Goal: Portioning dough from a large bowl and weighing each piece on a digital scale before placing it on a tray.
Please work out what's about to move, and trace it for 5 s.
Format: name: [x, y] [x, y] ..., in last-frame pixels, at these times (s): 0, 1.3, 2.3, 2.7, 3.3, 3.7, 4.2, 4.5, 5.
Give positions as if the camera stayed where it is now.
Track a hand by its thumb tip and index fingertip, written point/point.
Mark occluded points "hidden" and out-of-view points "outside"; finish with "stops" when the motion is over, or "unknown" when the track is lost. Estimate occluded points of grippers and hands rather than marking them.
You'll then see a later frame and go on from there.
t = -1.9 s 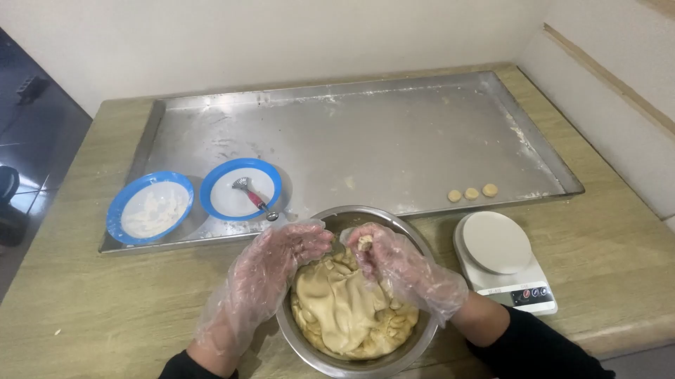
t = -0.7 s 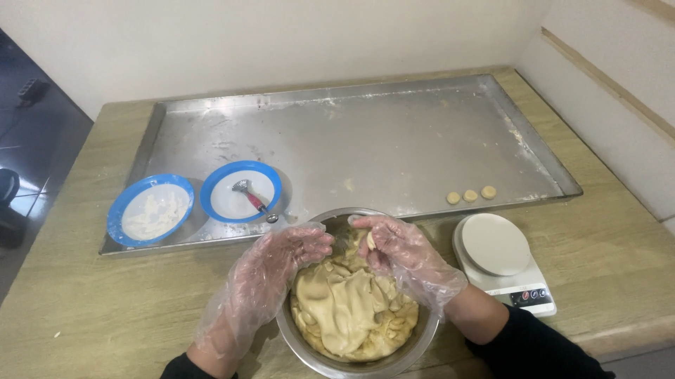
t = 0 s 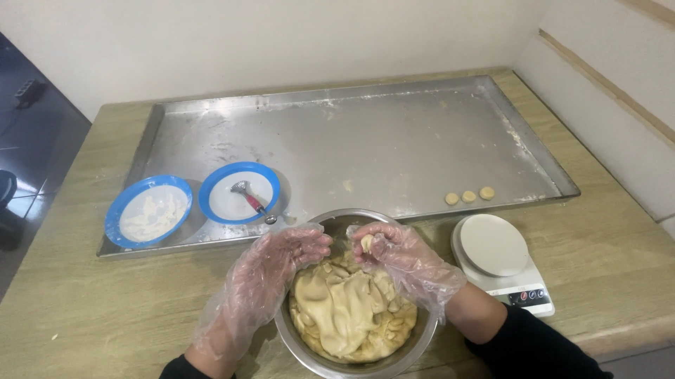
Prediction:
small piece of dough: [367, 243] [369, 247] [361, 251] [357, 253] [366, 248] [363, 247] [368, 244] [367, 246] [365, 250]
right hand: [370, 247]/[355, 241] [369, 247]/[352, 251] [364, 260]/[349, 248] [361, 262]/[343, 242] [359, 263]/[348, 241] [370, 248]/[346, 251] [370, 244]/[357, 250] [367, 251]/[371, 270] [367, 248]/[345, 249]

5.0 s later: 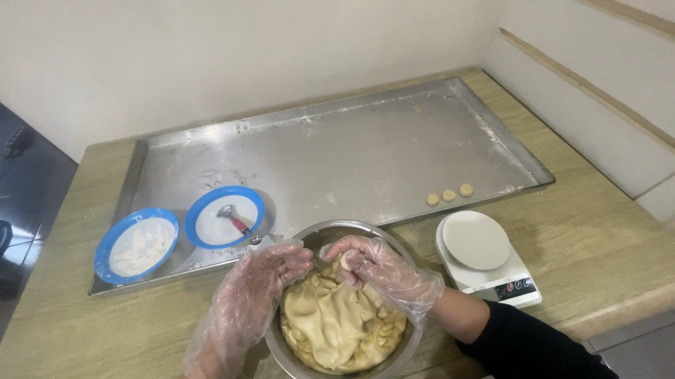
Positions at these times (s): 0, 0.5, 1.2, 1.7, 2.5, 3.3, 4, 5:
small piece of dough: [347, 260] [339, 279] [332, 263] [340, 262] [341, 268] [341, 268] [339, 261] [341, 271]
right hand: [348, 257]/[329, 261] [338, 279]/[331, 277] [341, 269]/[329, 254] [341, 272]/[329, 257] [335, 276]/[323, 259] [337, 279]/[330, 263] [349, 254]/[331, 259] [336, 287]/[326, 268]

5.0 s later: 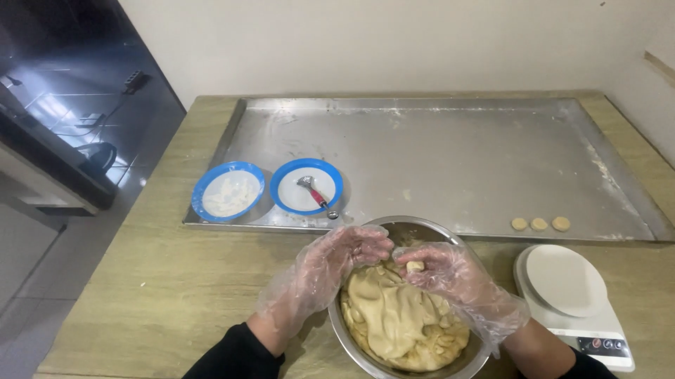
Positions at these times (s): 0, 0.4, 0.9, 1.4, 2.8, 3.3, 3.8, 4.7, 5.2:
small piece of dough: [415, 266] [407, 262] [400, 253] [415, 268] [415, 271] [409, 264] [423, 257] [584, 265] [601, 274]
left hand: [344, 229]/[381, 238] [360, 222]/[392, 224] [382, 228]/[410, 233] [415, 279]/[424, 242] [426, 287]/[427, 253] [413, 261]/[404, 231] [412, 299]/[415, 232] [439, 303]/[436, 224] [475, 307]/[495, 253]
right hand: [407, 280]/[399, 260] [410, 271]/[395, 252] [398, 266]/[391, 247] [418, 278]/[397, 259] [413, 263]/[402, 244] [413, 269]/[408, 277] [427, 251]/[444, 272] [593, 267]/[571, 270] [592, 272]/[591, 269]

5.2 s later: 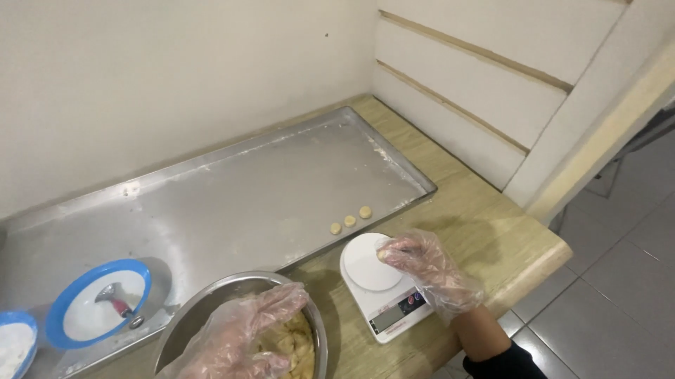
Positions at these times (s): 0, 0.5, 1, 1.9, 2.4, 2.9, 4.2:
small piece of dough: [384, 255] [380, 249] [381, 255] [381, 255] [381, 255] [381, 255] [317, 256]
left hand: [288, 346]/[297, 279] [323, 333]/[339, 283] [328, 324]/[342, 278] [324, 324]/[338, 278] [322, 328]/[335, 281] [318, 331]/[331, 281] [188, 378]/[240, 293]
right hand: [377, 257]/[379, 253] [380, 255]/[380, 242] [395, 251]/[392, 225] [410, 240]/[410, 225] [405, 241]/[403, 225] [398, 254]/[394, 236] [318, 260]/[319, 245]

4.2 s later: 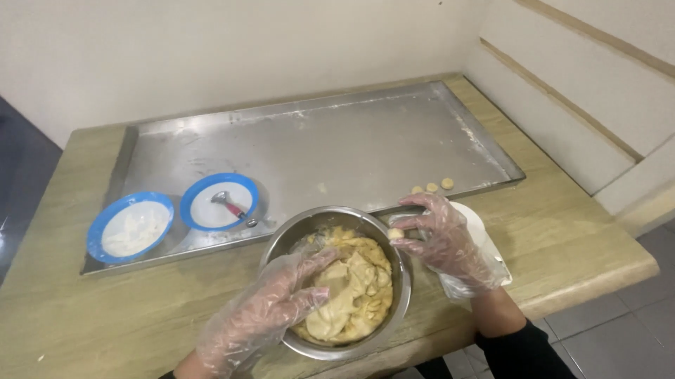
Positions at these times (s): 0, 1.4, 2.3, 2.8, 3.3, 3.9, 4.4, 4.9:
small piece of dough: [395, 235] [312, 280] [313, 276] [312, 273] [317, 276] [302, 288] hidden hidden
left hand: [331, 288]/[344, 249] [311, 283]/[308, 263] [313, 275]/[313, 253] [315, 283]/[308, 255] [308, 276]/[313, 247] [246, 266]/[319, 250] [231, 264]/[303, 244] [237, 261]/[305, 243]
right hand: [392, 240]/[398, 226] [300, 295]/[294, 274] [306, 283]/[303, 261] [305, 283]/[304, 256] [335, 269]/[331, 256] [333, 276]/[313, 268] [300, 331]/[280, 278] [297, 350]/[268, 312]

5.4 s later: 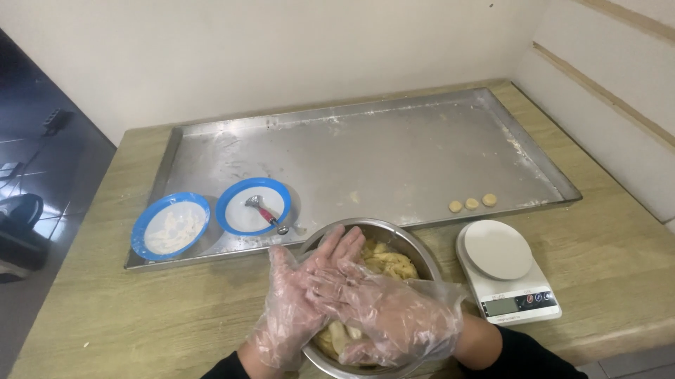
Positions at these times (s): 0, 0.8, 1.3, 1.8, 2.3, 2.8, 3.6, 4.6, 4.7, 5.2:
left hand: [271, 242]/[343, 227] [263, 240]/[334, 223] [257, 239]/[331, 217] [260, 240]/[337, 219] [266, 241]/[339, 224] [276, 241]/[346, 229] [279, 240]/[350, 231] [255, 236]/[330, 217] [257, 237]/[330, 217] [279, 238]/[346, 228]
right hand: [339, 352]/[310, 291] [340, 343]/[321, 268] [338, 348]/[313, 272] [342, 368]/[308, 289] [339, 375]/[309, 297] [335, 358]/[312, 274] [338, 372]/[300, 290] [340, 366]/[308, 280] [339, 356]/[313, 272] [343, 377]/[301, 298]

